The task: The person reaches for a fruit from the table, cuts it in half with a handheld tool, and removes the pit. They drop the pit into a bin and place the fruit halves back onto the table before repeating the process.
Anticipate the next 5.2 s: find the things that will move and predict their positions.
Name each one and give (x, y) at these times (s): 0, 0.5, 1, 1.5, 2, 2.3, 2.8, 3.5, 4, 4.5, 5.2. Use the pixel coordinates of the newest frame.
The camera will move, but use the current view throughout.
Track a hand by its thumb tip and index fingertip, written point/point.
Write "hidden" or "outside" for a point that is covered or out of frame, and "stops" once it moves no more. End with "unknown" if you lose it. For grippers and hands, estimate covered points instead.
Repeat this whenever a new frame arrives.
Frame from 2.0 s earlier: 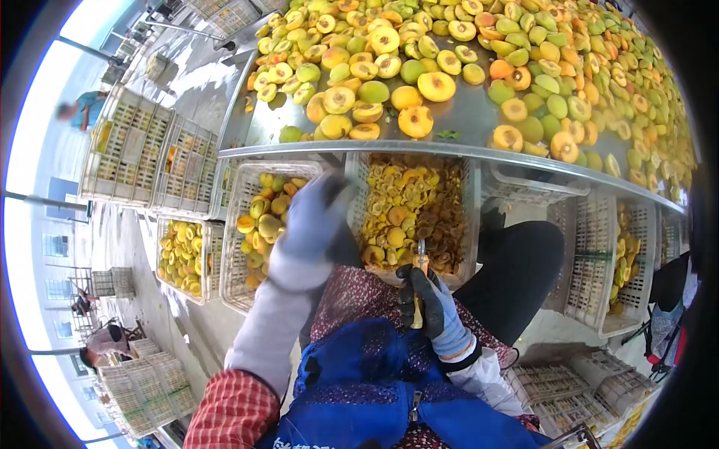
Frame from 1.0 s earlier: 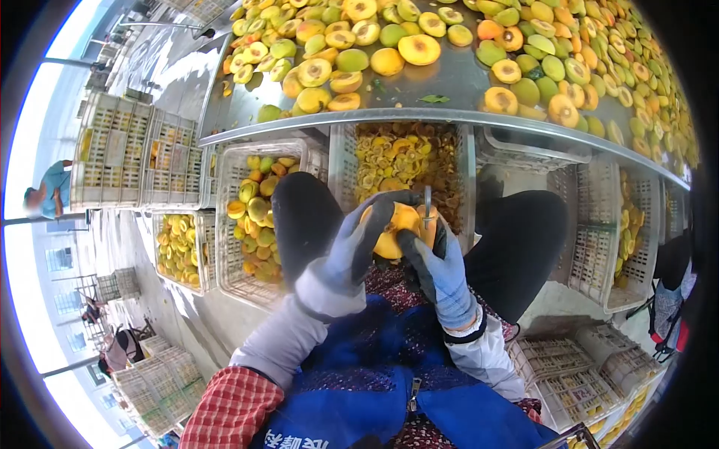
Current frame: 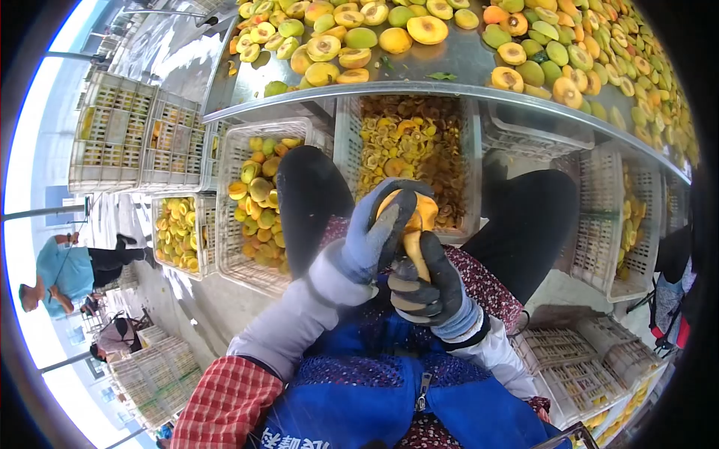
wooden-handled pitting tool: (413, 242) (418, 224) (429, 197) (453, 173) (441, 190) (419, 220) (421, 229) (423, 242) (425, 228) (429, 209) (424, 176)
orange peach half: (408, 210) (336, 190) hidden hidden hidden hidden hidden hidden hidden hidden hidden
yellow peach half: (355, 57) (355, 57) (355, 57) (423, 113) (408, 198) (412, 197) (413, 202) (431, 210) (311, 194) hidden hidden
yellow peach half: (321, 73) (321, 73) (321, 73) (321, 73) (321, 73) (321, 73) (321, 73) (321, 73) (321, 73) (325, 71) (407, 149)
left hand: (406, 199)/(423, 192) (312, 171)/(325, 165) (361, 67)/(337, 54) (402, 130)/(419, 84) (402, 166)/(420, 165) (388, 176)/(406, 173) (408, 196)/(409, 177) (435, 196)/(443, 188) (280, 174)/(299, 161) (332, 77)/(309, 62) (398, 124)/(414, 115)
right hand: (426, 235)/(401, 267) (432, 219)/(410, 241) (440, 191)/(416, 212) (455, 180)/(434, 194) (428, 211)/(426, 191) (421, 243)/(436, 211) (416, 254)/(424, 229) (438, 235)/(418, 266) (440, 223)/(418, 248) (442, 209)/(415, 229) (433, 200)/(434, 177)

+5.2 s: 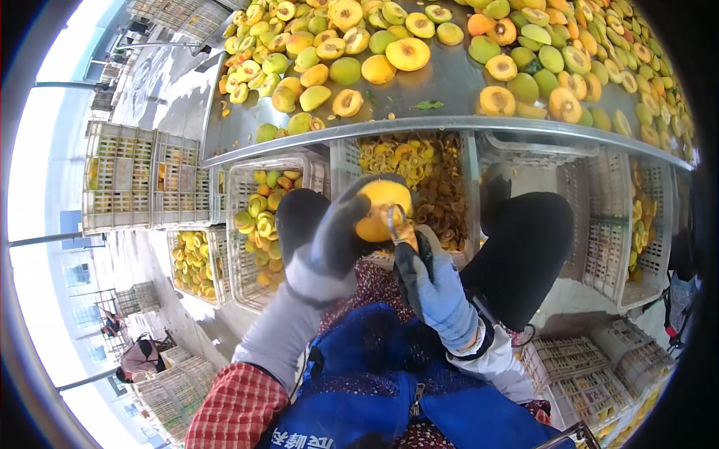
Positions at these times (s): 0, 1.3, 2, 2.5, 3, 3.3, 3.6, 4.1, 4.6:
wooden-handled pitting tool: (402, 232) (412, 286) (414, 300) (410, 298) (429, 267) (391, 276) (436, 265) (381, 301) (382, 304)
yellow peach half: (382, 210) (409, 269) (419, 271) (411, 265) (374, 257) (383, 258) (368, 266) (363, 278) (375, 279)
left hand: (362, 198)/(387, 173) (402, 271)/(419, 247) (421, 257)/(433, 253) (401, 247)/(417, 251) (348, 244)/(373, 235) (366, 264)/(380, 244) (348, 263)/(361, 240) (380, 326)/(351, 258) (364, 292)/(361, 255)
right hand: (411, 258)/(414, 231) (408, 312)/(415, 279) (430, 294)/(411, 327) (426, 292)/(410, 325) (434, 269)/(412, 282) (379, 299)/(389, 273) (407, 286)/(405, 275) (385, 322)/(385, 297) (388, 326)/(388, 297)

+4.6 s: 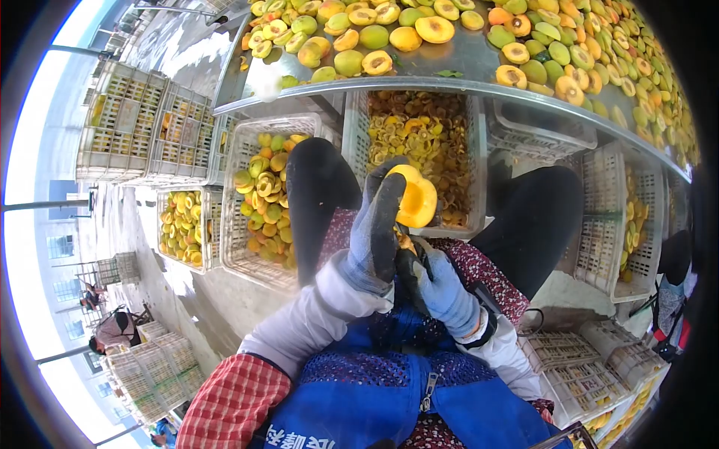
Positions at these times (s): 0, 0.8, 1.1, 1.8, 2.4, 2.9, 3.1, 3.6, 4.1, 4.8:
wooden-handled pitting tool: (404, 241) (437, 195) (448, 186) (438, 186) (426, 221) (436, 223) (469, 206) (450, 197) (459, 175) (453, 183)
orange peach half: (376, 63) (376, 63) (399, 58) (415, 168) (428, 189) (440, 193) (409, 187) hidden hidden hidden
yellow-green peach half: (348, 63) (348, 63) (348, 63) (348, 63) (348, 63) (348, 63) (348, 63) (348, 63) (365, 55) (433, 172)
left hand: (405, 199)/(400, 165) (367, 70)/(354, 56) (403, 68)/(395, 51) (400, 140)/(421, 150) (419, 172)/(430, 166) (436, 169)/(450, 174) (392, 157)/(416, 170) (284, 137)/(276, 132) (376, 61)/(357, 50) (411, 138)/(432, 138)
right hand: (410, 265)/(410, 235) (442, 198)/(424, 216) (451, 190)/(434, 206) (433, 202)/(444, 184) (416, 243)/(431, 213) (451, 215)/(435, 247) (478, 202)/(462, 224) (459, 194)/(437, 217) (469, 172)/(447, 192) (444, 204)/(455, 182)

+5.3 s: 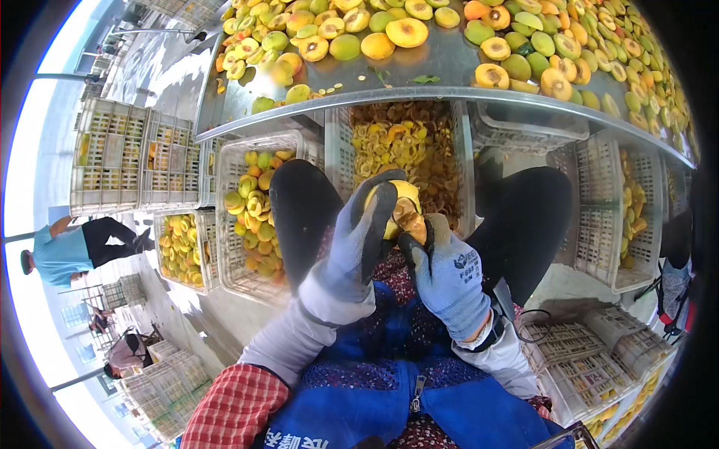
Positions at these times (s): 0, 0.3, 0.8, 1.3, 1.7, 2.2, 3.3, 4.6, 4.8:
wooden-handled pitting tool: (413, 227) (413, 230) (416, 233) (414, 240) (413, 240) (420, 242) (409, 259) (407, 187) (417, 188)
yellow-green peach half: (394, 208) (392, 213) (396, 210) (394, 216) (396, 218) (408, 212) (392, 226) hidden hidden
yellow-green peach half: (298, 94) (298, 94) (298, 94) (298, 94) (298, 94) (298, 94) (298, 94) (383, 155) (365, 179)
left hand: (383, 186)/(399, 178) (387, 191)/(395, 182) (399, 195)/(400, 183) (402, 208)/(404, 197) (403, 206)/(411, 192) (422, 210)/(422, 195) (380, 196)/(396, 203) (361, 138)/(380, 121) (340, 168)/(371, 153)
right hand: (415, 246)/(428, 229) (413, 254)/(424, 235) (411, 258)/(422, 224) (406, 265)/(412, 237) (411, 262)/(410, 235) (421, 243)/(407, 270) (425, 249)/(406, 281) (425, 185)/(401, 215) (416, 196)/(405, 207)

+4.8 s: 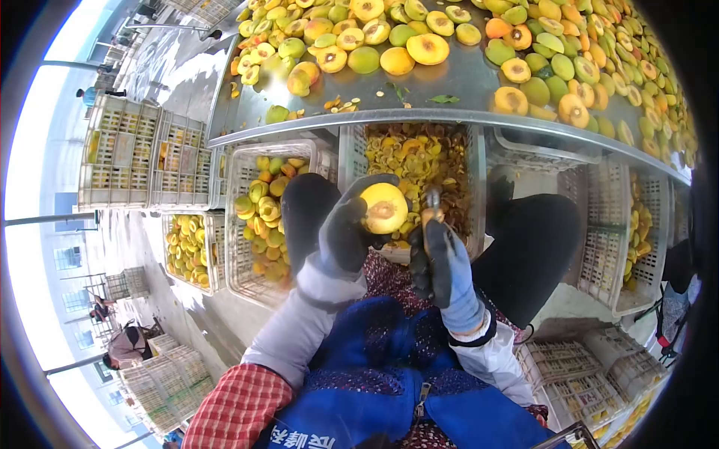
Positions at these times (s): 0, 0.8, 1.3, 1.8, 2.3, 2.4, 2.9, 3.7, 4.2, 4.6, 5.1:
wooden-handled pitting tool: (431, 218) (407, 279) (415, 285) (409, 289) (440, 279) (453, 283) (441, 234) (404, 260) (412, 270) (415, 277) (418, 289)
yellow-green peach half: (382, 208) (403, 258) (421, 258) (406, 256) hidden hidden hidden hidden hidden hidden hidden
red-tinged yellow peach half: (299, 83) (299, 83) (299, 83) (299, 83) (299, 83) (299, 83) (312, 82) (404, 231) (413, 243) (419, 250) (429, 260)
left hand: (358, 197)/(388, 180) (399, 251)/(407, 238) (418, 241)/(432, 238) (404, 241)/(417, 240) (262, 202)/(252, 191) (264, 181)/(253, 173) (327, 83)/(306, 69) (395, 220)/(409, 210) (408, 234)/(415, 224) (414, 248)/(421, 232) (424, 255)/(437, 245)
right hand: (430, 226)/(418, 235) (402, 299)/(401, 280) (427, 282)/(407, 309) (424, 288)/(404, 314) (455, 276)/(430, 300) (470, 284)/(442, 310) (448, 237)/(432, 256) (402, 287)/(413, 256) (402, 293)/(403, 272) (409, 303)/(419, 272) (427, 288)/(411, 312)

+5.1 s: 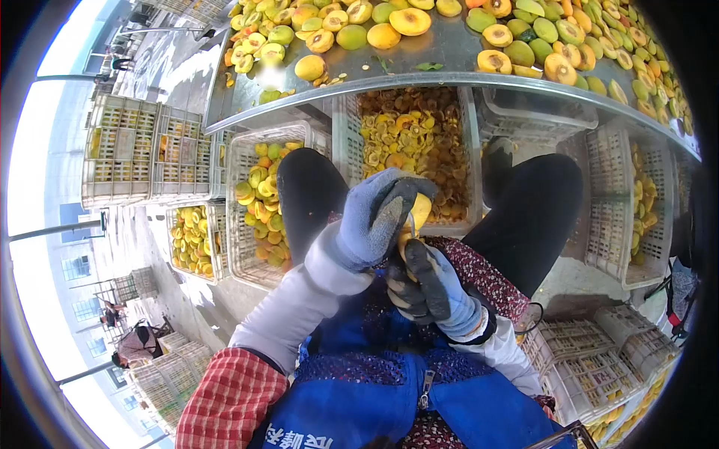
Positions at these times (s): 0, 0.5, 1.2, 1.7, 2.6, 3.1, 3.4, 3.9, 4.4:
wooden-handled pitting tool: (407, 240) (413, 231) (433, 207) (434, 182) (401, 207) (404, 217) (404, 226) (411, 229) (414, 231)
green peach half: (270, 97) (270, 97) (270, 97) (269, 95) (395, 172) (402, 189) (399, 193) (402, 198) (413, 205)
left hand: (406, 198)/(422, 191) (414, 188)/(425, 185) (269, 171)/(259, 166) (282, 97)/(276, 91) (377, 160)/(399, 152) (388, 181)/(401, 162) (385, 184)/(400, 166) (380, 195)/(400, 172) (408, 184)/(428, 185)
right hand: (416, 238)/(401, 266) (429, 229)/(415, 264) (438, 204)/(420, 230) (441, 179)/(422, 201) (396, 231)/(401, 203) (411, 222)/(399, 240) (413, 231)/(398, 248) (403, 253)/(410, 224) (410, 253)/(407, 236)

